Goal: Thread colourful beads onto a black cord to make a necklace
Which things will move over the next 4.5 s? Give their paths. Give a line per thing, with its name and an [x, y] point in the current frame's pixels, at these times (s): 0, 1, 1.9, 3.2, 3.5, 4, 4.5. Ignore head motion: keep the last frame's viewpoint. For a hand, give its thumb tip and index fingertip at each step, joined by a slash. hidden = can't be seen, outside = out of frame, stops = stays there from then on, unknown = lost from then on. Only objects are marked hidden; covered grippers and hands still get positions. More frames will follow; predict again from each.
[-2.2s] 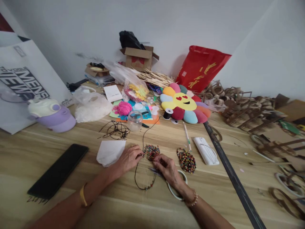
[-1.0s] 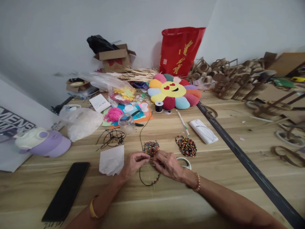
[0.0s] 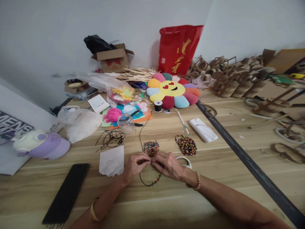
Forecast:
left hand: [151, 162]/[152, 163] [153, 165]/[149, 165] [142, 151]/[142, 154] [146, 153]/[148, 154] [148, 157]/[148, 157] [150, 160]/[149, 159] [151, 160]/[150, 159]
right hand: [154, 163]/[153, 165] [153, 177]/[157, 175] [154, 163]/[153, 165] [155, 156]/[155, 159] [154, 157]/[155, 160] [153, 159]/[154, 162] [153, 159]/[154, 162]

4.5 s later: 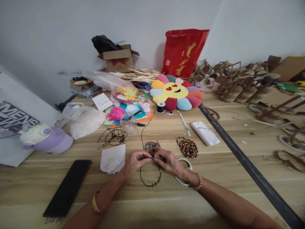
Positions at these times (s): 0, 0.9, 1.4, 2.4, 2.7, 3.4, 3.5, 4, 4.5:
right hand: [154, 159]/[155, 162] [155, 159]/[156, 162] [155, 159]/[156, 163] [154, 161]/[155, 164] [154, 161]/[155, 164] [153, 161]/[155, 164] [153, 161]/[154, 163] [154, 167]/[156, 167] [153, 165]/[154, 164]

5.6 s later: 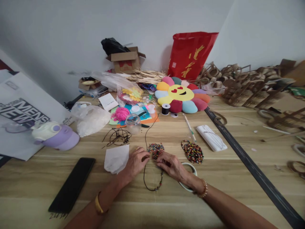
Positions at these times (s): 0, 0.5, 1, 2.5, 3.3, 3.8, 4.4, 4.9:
left hand: [149, 157]/[151, 157] [152, 159]/[153, 159] [155, 160]/[154, 160] [155, 162]/[156, 163] [157, 165]/[155, 164] [155, 161]/[152, 163] [156, 164]/[154, 165] [147, 153]/[148, 154]
right hand: [157, 163]/[158, 166] [158, 161]/[159, 166] [159, 160]/[160, 164] [158, 162]/[159, 166] [156, 167]/[158, 165] [158, 176]/[167, 176] [157, 166]/[158, 167] [157, 166]/[157, 167]

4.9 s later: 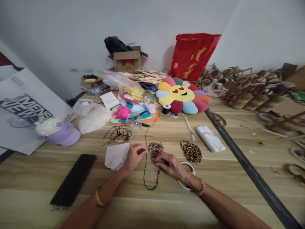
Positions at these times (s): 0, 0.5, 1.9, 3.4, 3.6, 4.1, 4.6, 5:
left hand: [147, 151]/[148, 152] [146, 150]/[148, 150] [155, 162]/[153, 160] [155, 165]/[154, 164] [156, 165]/[153, 164] [153, 158]/[151, 159] [156, 162]/[154, 163] [150, 153]/[150, 155]
right hand: [156, 164]/[157, 165] [156, 163]/[157, 165] [157, 161]/[158, 163] [155, 165]/[158, 165] [155, 166]/[156, 165] [155, 171]/[159, 172] [156, 164]/[157, 164] [157, 162]/[157, 165]

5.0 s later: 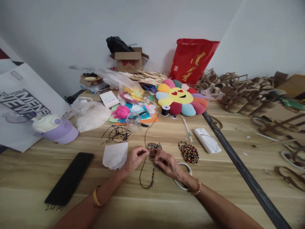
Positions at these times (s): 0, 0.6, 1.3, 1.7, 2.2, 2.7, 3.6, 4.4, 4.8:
left hand: [149, 153]/[149, 155] [146, 152]/[148, 152] [149, 155]/[150, 157] [149, 158]/[151, 160] [152, 160]/[152, 159] [153, 161]/[152, 160] [154, 163]/[153, 161] [153, 159]/[151, 160] [154, 162]/[153, 163]

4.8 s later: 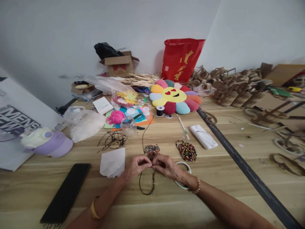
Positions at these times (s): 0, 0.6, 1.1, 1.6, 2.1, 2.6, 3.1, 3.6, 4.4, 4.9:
left hand: [152, 165]/[151, 167] [146, 155]/[147, 157] [144, 153]/[146, 154] [145, 156]/[146, 156] [151, 164]/[149, 163] stops
right hand: [152, 167]/[154, 167] [153, 164]/[154, 168] [153, 164]/[154, 167] [153, 164]/[154, 166] [154, 163]/[154, 166] [153, 164]/[154, 166] [153, 164]/[154, 166] [152, 165]/[153, 166] [152, 173]/[158, 175] [151, 166]/[153, 166]

